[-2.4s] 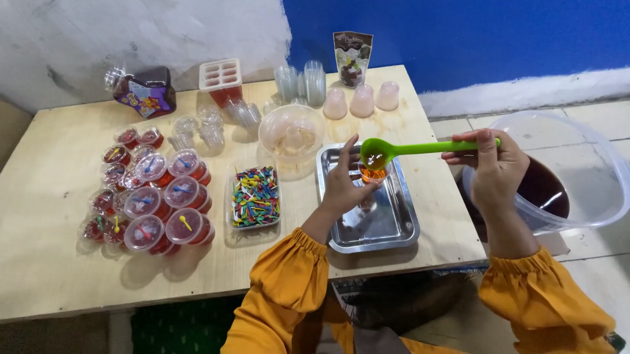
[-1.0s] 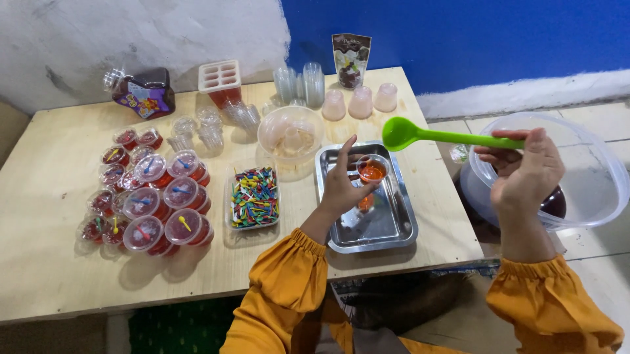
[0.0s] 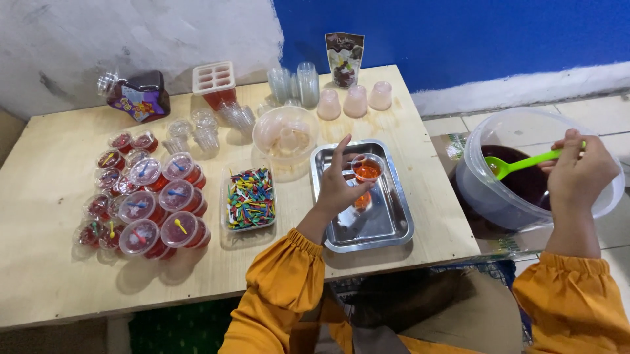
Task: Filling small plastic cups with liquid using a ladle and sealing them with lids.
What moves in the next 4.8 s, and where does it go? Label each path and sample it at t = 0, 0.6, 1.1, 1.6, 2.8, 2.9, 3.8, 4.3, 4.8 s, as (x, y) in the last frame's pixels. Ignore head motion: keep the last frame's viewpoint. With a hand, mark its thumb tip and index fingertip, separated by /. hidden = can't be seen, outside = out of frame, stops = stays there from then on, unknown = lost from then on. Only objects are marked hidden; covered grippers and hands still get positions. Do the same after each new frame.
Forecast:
green plastic ladle: (527, 162) (493, 152) (458, 142) (403, 147) (376, 193) (375, 195) (340, 209) stops
small clear plastic cup: (366, 169) (367, 169) (364, 171) (365, 172) (354, 163) (354, 163) (351, 166) (348, 169) (348, 174)
left hand: (373, 187)/(350, 137) (374, 184)/(349, 136) (373, 188)/(348, 137) (374, 188)/(348, 135) (363, 177)/(335, 133) (363, 178)/(336, 134) (359, 179)/(334, 135) (355, 182)/(334, 136) (350, 189)/(338, 139)

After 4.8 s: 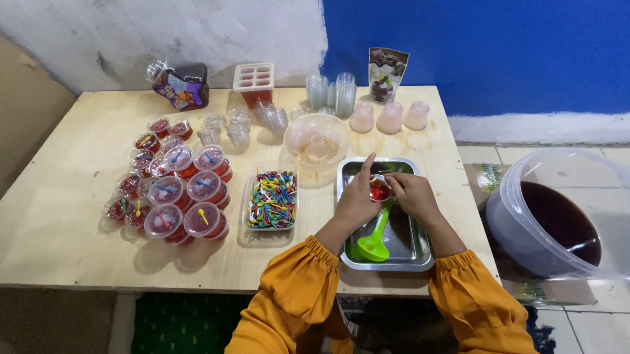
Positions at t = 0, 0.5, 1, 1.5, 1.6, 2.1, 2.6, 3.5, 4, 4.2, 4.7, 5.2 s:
clear round cup lid: hidden hidden hidden hidden hidden (333, 114) (370, 154) (371, 185) stops
left hand: (378, 204)/(373, 154) (376, 195)/(368, 144) (330, 136)/(333, 117) (325, 132)/(323, 124) (324, 132)/(323, 123) (328, 123)/(325, 109) (358, 156)/(356, 149) (361, 186)/(357, 174) (361, 193)/(359, 179) (361, 193)/(358, 180) (361, 192)/(359, 182) (368, 199)/(358, 179)
right hand: (389, 179)/(383, 174) (390, 173)/(390, 171) (368, 140)/(368, 135) (330, 138)/(332, 126) (330, 135)/(333, 125) (349, 118)/(349, 113) (388, 155)/(383, 148) (379, 181)/(382, 173) (378, 185)/(378, 170) (378, 188)/(375, 172) (374, 209)/(375, 176) (376, 210)/(376, 175)

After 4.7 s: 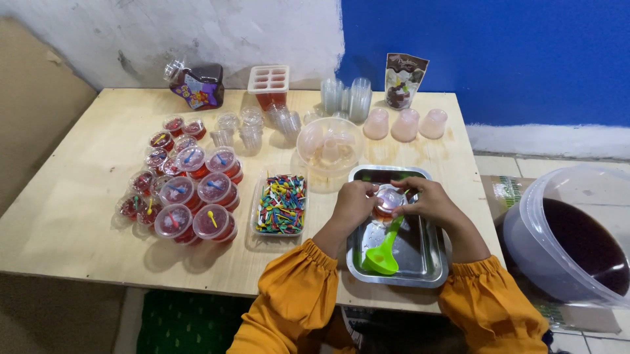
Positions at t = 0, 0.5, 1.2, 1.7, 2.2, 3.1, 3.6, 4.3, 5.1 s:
left hand: (378, 201)/(377, 190) (385, 209)/(376, 187) (382, 211)/(380, 185) (379, 202)/(378, 184) (387, 208)/(378, 183) (390, 210)/(381, 183) (395, 214)/(381, 184) (385, 215)/(382, 177) (384, 215)/(380, 175)
right hand: (391, 218)/(393, 185) (393, 220)/(395, 185) (390, 220)/(394, 185) (397, 216)/(397, 179) (395, 216)/(397, 183) (399, 205)/(401, 191) (398, 206)/(402, 192) (395, 210)/(396, 181) (393, 213)/(391, 181)

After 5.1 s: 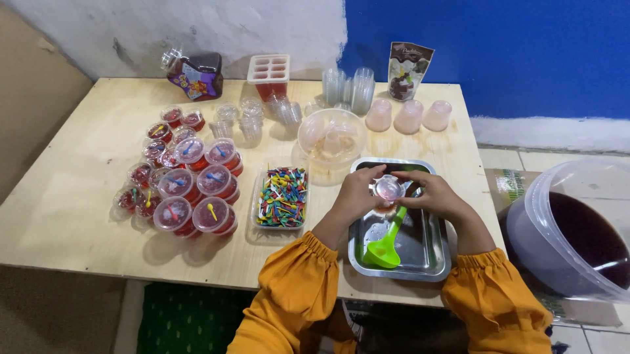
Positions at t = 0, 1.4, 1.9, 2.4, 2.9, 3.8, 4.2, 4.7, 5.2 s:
left hand: (387, 206)/(383, 166) (381, 203)/(379, 178) (383, 205)/(378, 178) (381, 202)/(378, 166) (379, 200)/(380, 171) (386, 180)/(381, 167) (388, 175)/(384, 173) (388, 177)/(386, 175) (385, 182)/(382, 180)
right hand: (396, 205)/(394, 172) (392, 208)/(394, 179) (395, 210)/(398, 181) (392, 211)/(392, 170) (393, 202)/(394, 176) (393, 205)/(401, 172) (396, 198)/(400, 166) (411, 169)/(402, 178) (404, 175)/(401, 181)

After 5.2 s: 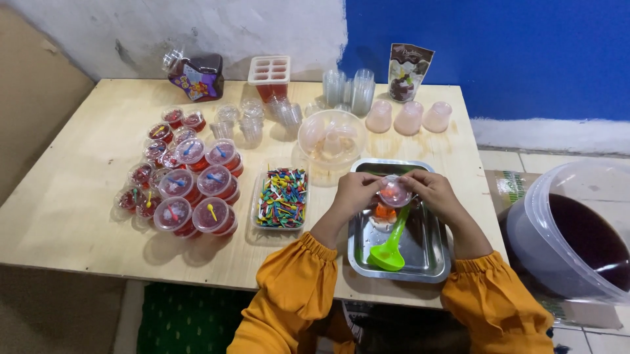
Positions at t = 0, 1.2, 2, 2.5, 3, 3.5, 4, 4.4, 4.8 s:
tiny pale plastic spoon: hidden hidden hidden (303, 184) (388, 190) (395, 193) stops
left hand: (385, 184)/(382, 182) (300, 193)/(300, 184) (291, 193)/(290, 189) (302, 189)/(300, 181) (379, 191)/(380, 186) (389, 196)/(388, 192) (388, 195)/(387, 192) (387, 194)/(386, 192) (384, 191)/(386, 187)
right hand: (404, 177)/(401, 183) (341, 183)/(339, 179) (299, 186)/(302, 184) (314, 181)/(318, 179) (391, 188)/(394, 184) (401, 196)/(402, 191) stops

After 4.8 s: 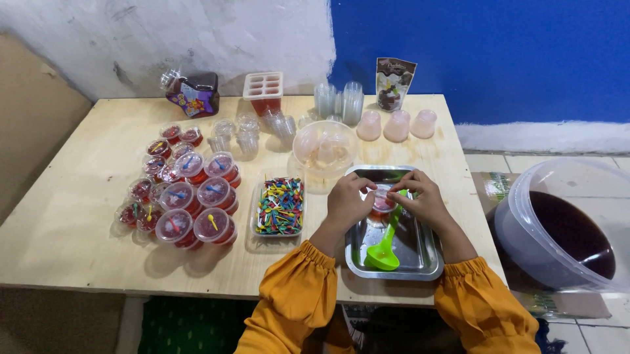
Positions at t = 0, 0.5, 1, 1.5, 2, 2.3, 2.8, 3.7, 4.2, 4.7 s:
small clear plastic cup: (382, 206) (382, 206) (382, 206) (382, 204) (381, 201) (380, 200) (381, 202) (380, 197) (374, 189) (324, 171)
clear round cup lid: (382, 201) (382, 201) (382, 201) (382, 200) (381, 197) (380, 196) (382, 197) (381, 192) (375, 184) (325, 165)
tiny pale plastic spoon: (382, 198) (383, 199) (382, 199) (382, 200) (380, 197) (379, 197) (381, 199) (381, 194) (374, 187) (322, 168)
left hand: (372, 196)/(373, 192) (375, 198)/(376, 194) (375, 198)/(377, 193) (379, 224)/(376, 167) (379, 220)/(377, 172) (379, 221)/(373, 183) (374, 212)/(372, 184) (379, 209)/(370, 181) (370, 202)/(358, 169) (318, 183)/(305, 159)
right hand: (389, 197)/(391, 192) (390, 198)/(392, 194) (392, 194)/(395, 193) (379, 217)/(384, 175) (379, 219)/(380, 173) (383, 223)/(380, 184) (383, 225)/(382, 186) (395, 192)/(395, 185) (389, 185)/(389, 178) (335, 168)/(337, 161)

